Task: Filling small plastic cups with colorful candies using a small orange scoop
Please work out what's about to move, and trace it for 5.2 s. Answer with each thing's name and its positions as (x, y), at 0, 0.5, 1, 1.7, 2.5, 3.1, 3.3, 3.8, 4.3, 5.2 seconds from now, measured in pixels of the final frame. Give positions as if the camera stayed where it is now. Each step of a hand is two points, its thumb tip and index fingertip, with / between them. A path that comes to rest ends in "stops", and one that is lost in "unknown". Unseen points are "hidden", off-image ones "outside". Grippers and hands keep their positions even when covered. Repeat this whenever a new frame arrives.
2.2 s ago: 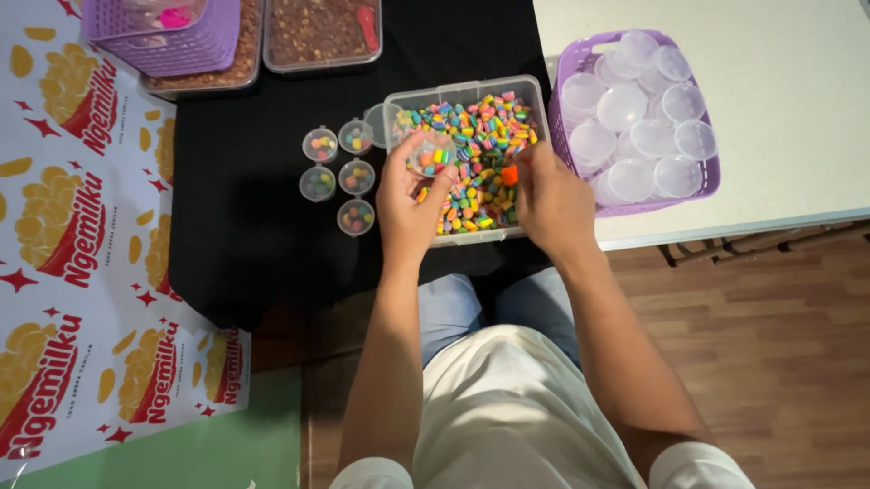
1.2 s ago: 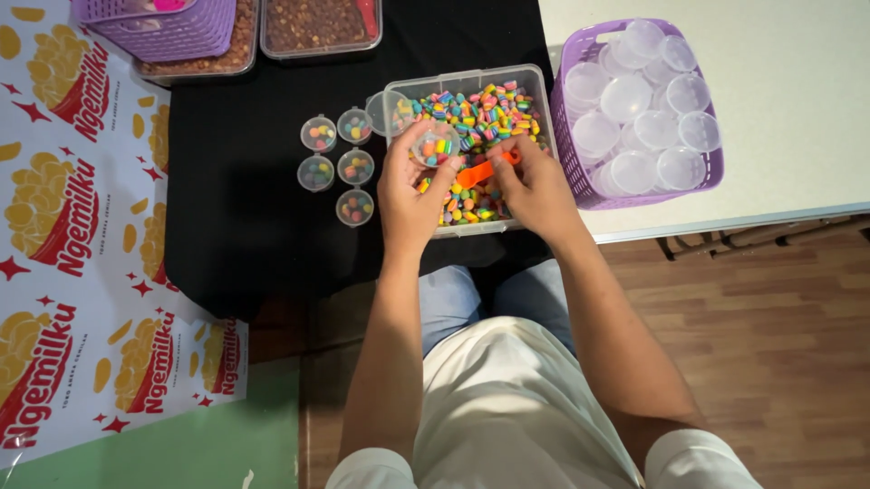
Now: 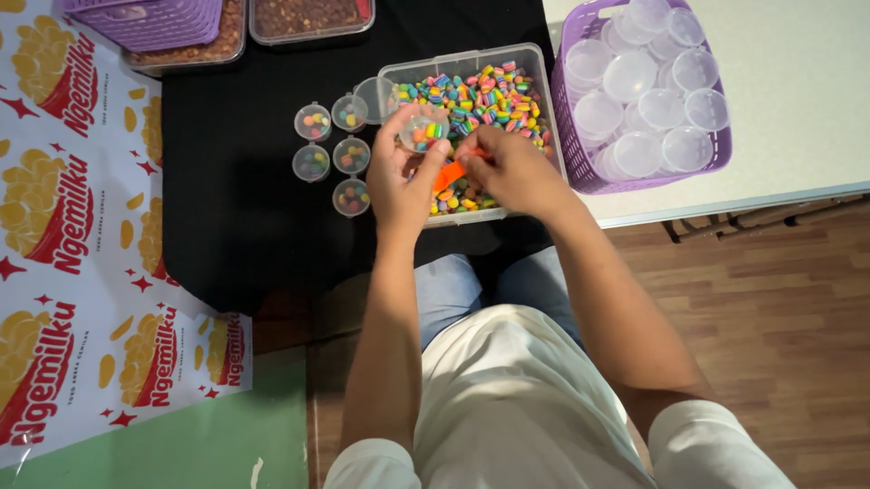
small orange scoop: (455, 170) (436, 183) (456, 193) (466, 189) (465, 187) (468, 189) (476, 181) (500, 125) (492, 132) (490, 135)
small clear plastic cup with hinged lid: (423, 129) (411, 129) (410, 128) (412, 130) (417, 131) (421, 131) (422, 134) (458, 145) stops
left hand: (442, 140)/(407, 106) (432, 138)/(396, 107) (429, 141)/(394, 109) (431, 141)/(398, 109) (438, 141)/(404, 107) (441, 140)/(405, 105) (443, 143)/(407, 104) (479, 161)/(452, 115) (484, 166)/(458, 116) (485, 167)/(460, 117)
right hand: (459, 167)/(454, 164) (442, 178)/(442, 173) (462, 185)/(469, 186) (468, 180)/(477, 186) (474, 173)/(467, 179) (478, 174)/(468, 180) (487, 165)/(480, 173) (520, 113)/(510, 110) (514, 121)/(503, 118) (511, 131)/(500, 125)

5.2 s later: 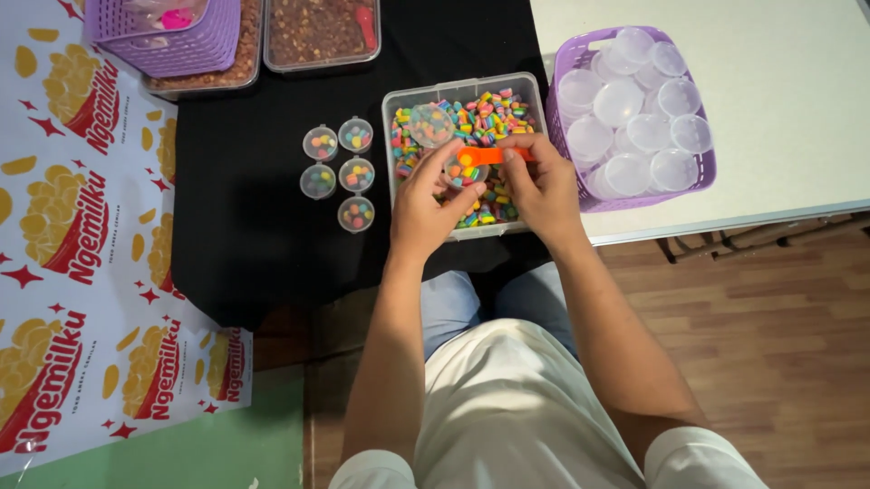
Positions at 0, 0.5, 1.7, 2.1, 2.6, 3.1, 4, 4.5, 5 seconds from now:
small orange scoop: (489, 156) (488, 160) (485, 141) (468, 181) hidden hidden (515, 204) stops
small clear plastic cup with hinged lid: (464, 168) (464, 170) (435, 154) (435, 156) (476, 181) (478, 187) (476, 175) stops
left hand: (485, 186)/(461, 139) (485, 188)/(461, 141) (454, 168)/(415, 126) (455, 170)/(408, 124) (486, 205)/(425, 121) (490, 212)/(463, 138) (485, 203)/(452, 130) (482, 190)/(462, 138) (488, 195)/(464, 140)
right hand: (509, 153)/(498, 147) (508, 156)/(497, 150) (501, 161)/(493, 142) (489, 172)/(475, 160) (493, 178)/(478, 164) (499, 181)/(489, 150) (470, 200)/(488, 130) (473, 197)/(485, 137) (481, 190)/(482, 164)

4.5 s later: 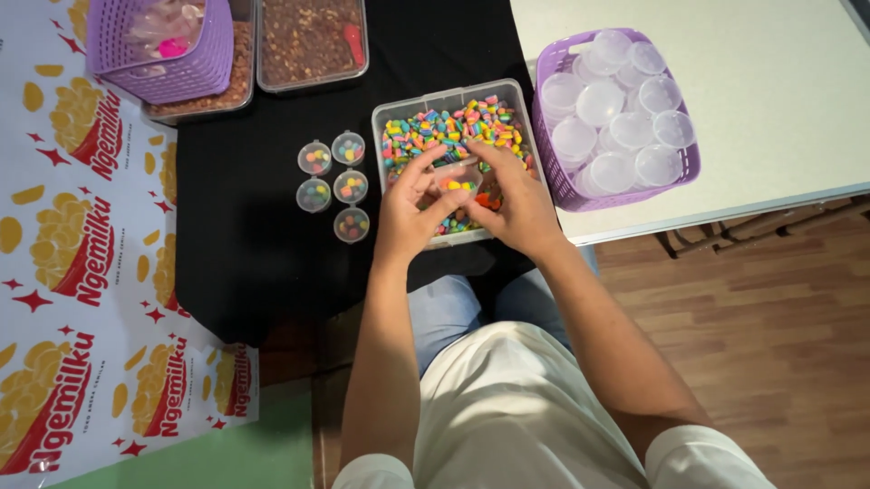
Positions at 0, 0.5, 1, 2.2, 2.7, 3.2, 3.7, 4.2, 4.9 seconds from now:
left hand: (469, 194)/(446, 145) (476, 199)/(449, 147) (473, 186)/(457, 154) (468, 188)/(464, 154) (467, 185)/(458, 153) (464, 186)/(449, 152) stops
right hand: (462, 202)/(469, 143) (468, 194)/(467, 169) (467, 186)/(470, 149) stops

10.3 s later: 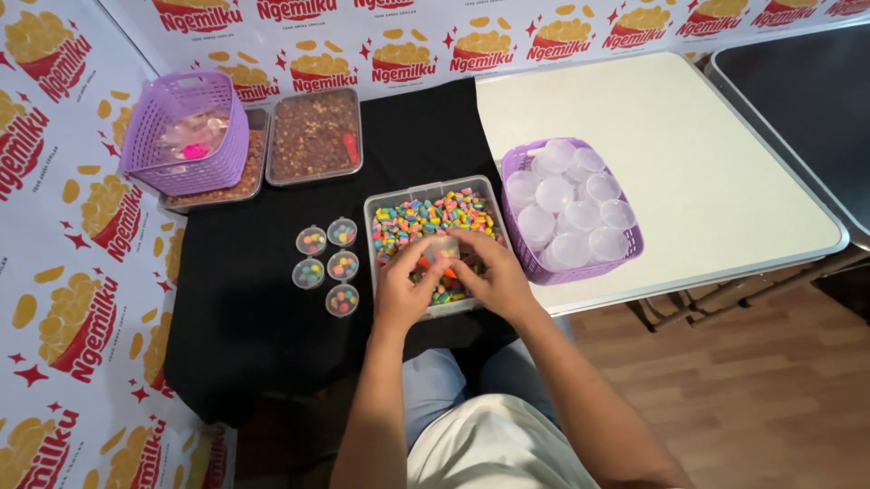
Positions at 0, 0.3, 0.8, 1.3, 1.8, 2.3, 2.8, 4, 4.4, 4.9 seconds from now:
small clear plastic cup with hinged lid: (442, 250) (441, 248) (442, 249) (442, 250) (448, 245) (449, 253) (388, 258) (301, 313) (301, 313) (308, 304)
left hand: (450, 260)/(441, 237) (449, 259)/(440, 235) (449, 259)/(444, 233) (445, 260)/(440, 236) (448, 254)/(440, 228) (448, 265)/(445, 241) (416, 266)/(390, 253) (315, 324)/(295, 313) (317, 323)/(294, 313) (270, 332)/(265, 305)
right hand: (446, 262)/(446, 229) (444, 266)/(440, 231) (448, 265)/(448, 236) (448, 265)/(448, 234) (455, 260)/(457, 239) (454, 258)/(460, 249) (446, 268)/(451, 228) (446, 267)/(443, 236) (447, 267)/(443, 237) (491, 254)/(492, 224)

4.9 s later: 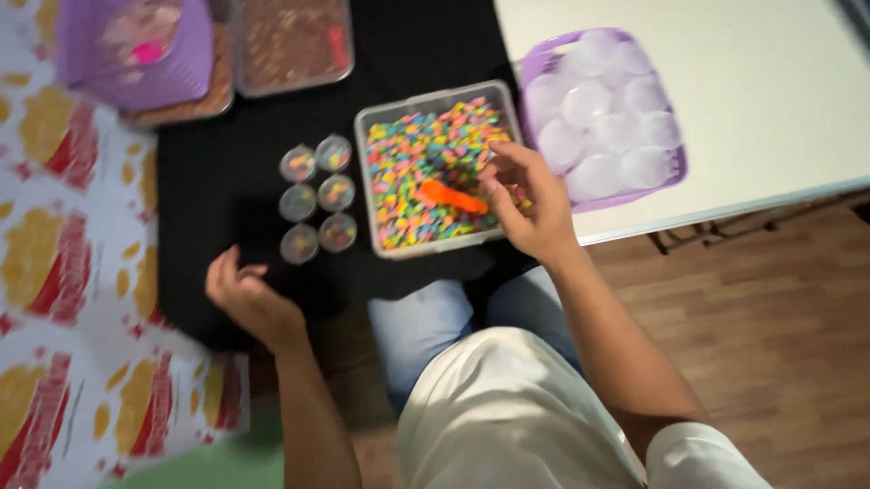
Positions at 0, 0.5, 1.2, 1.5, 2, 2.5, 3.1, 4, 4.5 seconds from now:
small orange scoop: (454, 198) (454, 198) (454, 198) (454, 198) (454, 198) (454, 198) (442, 118) (447, 120) (469, 121)
small clear plastic cup with hinged lid: (586, 105) (569, 95) (554, 86) (440, 172) (439, 193) (378, 168) (354, 166) (356, 173) (366, 174)
left hand: (241, 281)/(232, 251) (388, 195)/(389, 194) (438, 198)/(432, 167) (458, 212)/(428, 147) (454, 212)/(438, 162) (397, 177)/(355, 137) (381, 174)/(330, 139) (388, 169)/(340, 146) (402, 171)/(355, 147)
right hand: (491, 183)/(493, 147) (542, 116)/(561, 74) (533, 114)/(543, 64) (446, 196)/(434, 139) (453, 130)/(444, 139) (430, 156)/(440, 149) (447, 130)/(442, 112) (437, 112)/(454, 119) (470, 110)/(474, 112)

